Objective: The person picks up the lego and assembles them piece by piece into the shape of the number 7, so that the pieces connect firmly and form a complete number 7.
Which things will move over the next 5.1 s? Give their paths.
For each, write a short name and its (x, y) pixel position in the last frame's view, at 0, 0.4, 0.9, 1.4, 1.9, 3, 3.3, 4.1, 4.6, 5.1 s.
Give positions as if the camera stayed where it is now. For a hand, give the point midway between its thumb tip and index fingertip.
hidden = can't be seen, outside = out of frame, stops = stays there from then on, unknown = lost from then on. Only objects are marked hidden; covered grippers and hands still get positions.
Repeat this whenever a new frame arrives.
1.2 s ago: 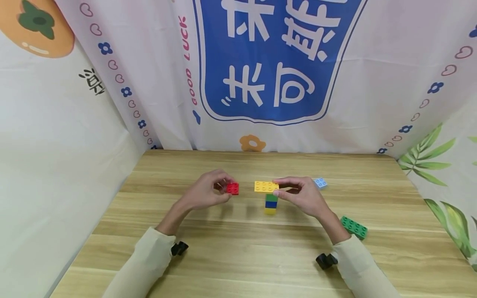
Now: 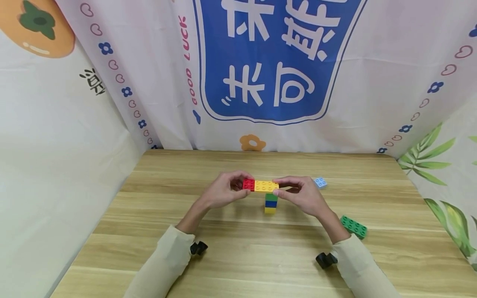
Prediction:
long green lego brick: (354, 228) (354, 228) (354, 228) (354, 228) (354, 228) (354, 228) (354, 228) (351, 227) (351, 226) (329, 214)
right hand: (267, 187) (266, 187) (267, 187) (266, 187) (274, 187) (316, 201) (326, 209) (340, 224) (342, 226) (321, 213)

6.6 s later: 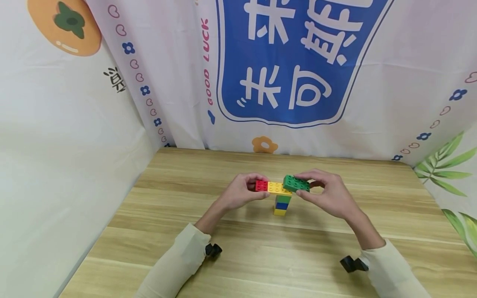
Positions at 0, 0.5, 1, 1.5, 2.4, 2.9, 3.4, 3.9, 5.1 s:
long green lego brick: (297, 185) (284, 183) (275, 184) (271, 183) stops
right hand: (289, 184) (276, 183) (267, 185) (263, 184) (262, 186) (268, 188) stops

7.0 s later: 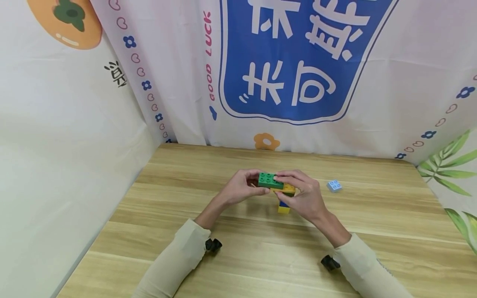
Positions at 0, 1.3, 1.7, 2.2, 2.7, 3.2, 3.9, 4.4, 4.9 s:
small light blue lego brick: (335, 185) (335, 185) (335, 185) (335, 185) (336, 185) (334, 186) (320, 178) (309, 177) (298, 180)
right hand: (269, 186) (303, 181) (314, 180) (322, 178) (324, 182) (323, 184) (310, 177) (298, 178) (288, 181)

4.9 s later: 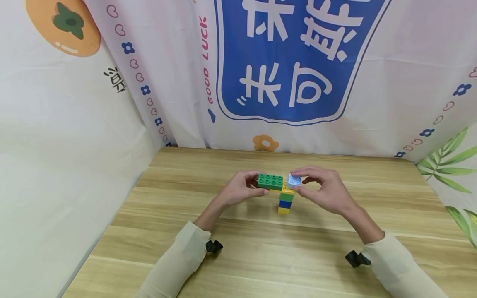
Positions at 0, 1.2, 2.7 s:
left hand: (262, 187) (262, 187) (256, 179)

